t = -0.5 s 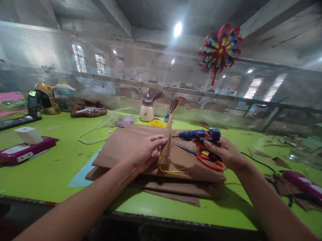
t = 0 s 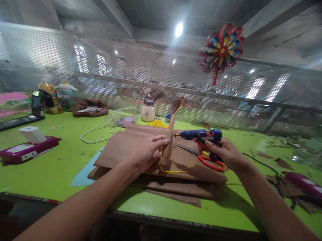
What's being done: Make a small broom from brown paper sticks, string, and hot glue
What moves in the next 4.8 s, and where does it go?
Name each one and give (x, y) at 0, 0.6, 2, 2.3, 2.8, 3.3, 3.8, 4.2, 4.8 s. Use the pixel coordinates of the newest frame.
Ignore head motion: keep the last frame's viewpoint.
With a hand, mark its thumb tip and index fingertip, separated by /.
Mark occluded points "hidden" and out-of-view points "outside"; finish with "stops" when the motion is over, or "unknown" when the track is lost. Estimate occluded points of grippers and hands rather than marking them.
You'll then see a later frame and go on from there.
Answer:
small brown paper broom with yellow string: (170, 137) (169, 135) (168, 134) (169, 135) (168, 135) (168, 136) (166, 135) (165, 127) (168, 126)
blue hot glue gun: (205, 137) (205, 139) (205, 140) (205, 140) (205, 140) (205, 143) (207, 138) (197, 131) (162, 123)
right hand: (205, 144)/(202, 151) (205, 145)/(203, 154) (205, 147)/(205, 158) (204, 147)/(204, 157) (204, 148)/(202, 155) (204, 151)/(204, 156) (205, 144)/(203, 151) (194, 130)/(189, 133) (165, 122)/(161, 133)

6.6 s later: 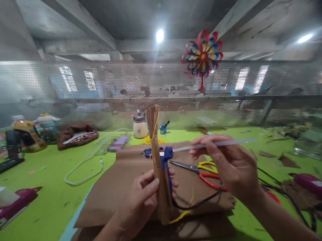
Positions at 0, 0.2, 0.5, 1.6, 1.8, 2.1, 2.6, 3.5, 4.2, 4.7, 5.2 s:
small brown paper broom with yellow string: (157, 165) (157, 166) (157, 166) (162, 173) (165, 174) (166, 174) (169, 177) (171, 178) (171, 181) (181, 185) (155, 167)
blue hot glue gun: (163, 157) (163, 158) (163, 158) (168, 162) (169, 163) (167, 162) (167, 165) (169, 166) (169, 166) (176, 170) (196, 155)
long translucent glue stick: (215, 144) (214, 146) (217, 151) (231, 167) (228, 165) (225, 169) (229, 194) (236, 198) (227, 190) (218, 195) (239, 169)
left hand: (162, 179)/(171, 172) (161, 181)/(172, 173) (160, 182)/(172, 174) (163, 195)/(177, 185) (165, 198)/(177, 187) (165, 201)/(177, 188) (167, 205)/(179, 194) (168, 208)/(179, 200) (168, 208)/(177, 196) (172, 218)/(180, 206) (159, 177)/(165, 171)
right hand: (208, 148)/(202, 147) (207, 150)/(201, 149) (204, 155)/(197, 151) (209, 167)/(203, 167) (207, 167)/(205, 168) (206, 170)/(202, 166) (205, 185)/(199, 176) (204, 183)/(203, 180) (198, 184)/(196, 169) (176, 184)/(168, 185) (194, 157)/(185, 155)

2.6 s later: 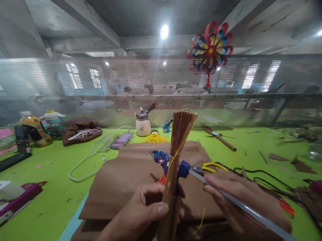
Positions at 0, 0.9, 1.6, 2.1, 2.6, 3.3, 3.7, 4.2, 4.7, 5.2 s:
small brown paper broom with yellow string: (172, 179) (174, 181) (174, 183) (185, 189) (157, 168) (158, 168) (159, 167) (158, 168) stops
blue hot glue gun: (170, 166) (171, 166) (172, 167) (179, 172) (201, 156) (208, 172) (208, 171) (207, 171) (208, 167) (206, 167)
long translucent glue stick: (241, 204) (250, 210) (238, 198) (227, 203) (250, 175) (251, 164) (251, 165) (251, 166) (250, 162) (243, 157)
left hand: (169, 211)/(183, 198) (170, 214)/(183, 205) (170, 214)/(181, 201) (175, 225)/(183, 212) (161, 179)/(167, 172) (161, 172)/(167, 167) (162, 173)/(167, 166) (161, 171)/(166, 166) (161, 172)/(167, 167) (159, 172)/(164, 168)
right hand: (212, 190)/(205, 181) (211, 189)/(210, 186) (203, 188)/(201, 172) (180, 188)/(170, 187) (199, 159)/(189, 156) (205, 177)/(202, 195) (206, 177)/(207, 194) (205, 177)/(211, 199) (206, 173)/(209, 194) (204, 172)/(201, 192)

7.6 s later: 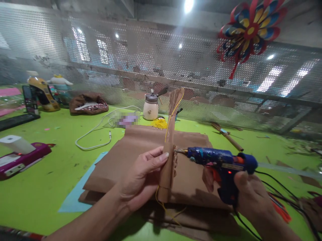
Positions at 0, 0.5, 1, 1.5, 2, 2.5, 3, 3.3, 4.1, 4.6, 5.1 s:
small brown paper broom with yellow string: (169, 147) (169, 146) (168, 148) (166, 149) (165, 147) (164, 149) (166, 150) (165, 150) (167, 152) (166, 155) (165, 155)
blue hot glue gun: (226, 165) (224, 164) (221, 162) (218, 168) (219, 169) (215, 179) (217, 174) (216, 179) (211, 176) (215, 183) (215, 179)
long translucent glue stick: (289, 171) (288, 171) (286, 171) (279, 172) (276, 176) (272, 184) (273, 179) (271, 181) (270, 181) (273, 187) (269, 183)
left hand: (170, 156)/(178, 151) (170, 157)/(178, 153) (171, 157)/(175, 149) (168, 155)/(173, 149) (167, 153)/(172, 147) (167, 155)/(171, 149) (169, 155)/(171, 152) (168, 155)/(171, 152) (170, 157)/(171, 155) stops

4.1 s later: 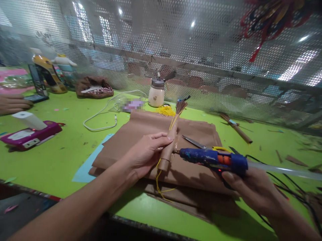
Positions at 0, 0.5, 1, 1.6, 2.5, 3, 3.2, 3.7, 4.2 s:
small brown paper broom with yellow string: (172, 136) (171, 139) (170, 139) (166, 136) (155, 127) (164, 130) (168, 133) (166, 132) (160, 125)
blue hot glue gun: (217, 162) (220, 169) (221, 165) (222, 163) (219, 138) (196, 123) (196, 124) (201, 129) (201, 129)
long translucent glue stick: (285, 171) (287, 178) (284, 172) (287, 182) (297, 157) (200, 146) (200, 145) hidden hidden
left hand: (175, 141)/(176, 139) (173, 142)/(176, 142) (173, 141)/(175, 141) (169, 138)/(172, 138) (158, 130)/(160, 129) (169, 139)/(169, 136) (172, 140)/(172, 137) (172, 140)/(171, 137) (173, 137)/(170, 131)
right hand: (219, 174)/(213, 175) (224, 184)/(214, 173) (222, 180)/(215, 178) (222, 177)/(214, 173) (219, 147)/(213, 152) (202, 128)/(197, 124) (202, 129)/(198, 125) (190, 145)/(186, 143) (172, 149)/(176, 148)

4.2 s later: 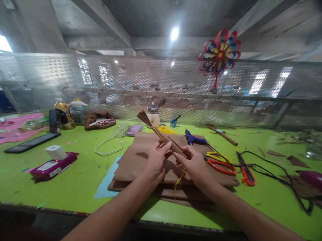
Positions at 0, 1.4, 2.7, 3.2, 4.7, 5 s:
small brown paper broom with yellow string: (163, 137) (162, 135) (167, 140) (163, 140) (159, 148) (160, 148)
left hand: (172, 143)/(170, 140) (173, 142)/(170, 138) (173, 144)/(172, 141) (171, 143)/(174, 140) (166, 147)/(165, 145) (166, 147)/(164, 145)
right hand: (174, 152)/(177, 153) (184, 150)/(181, 155) (184, 165)/(178, 154) (184, 165)/(179, 157) (182, 171)/(176, 164) (183, 171)/(176, 164)

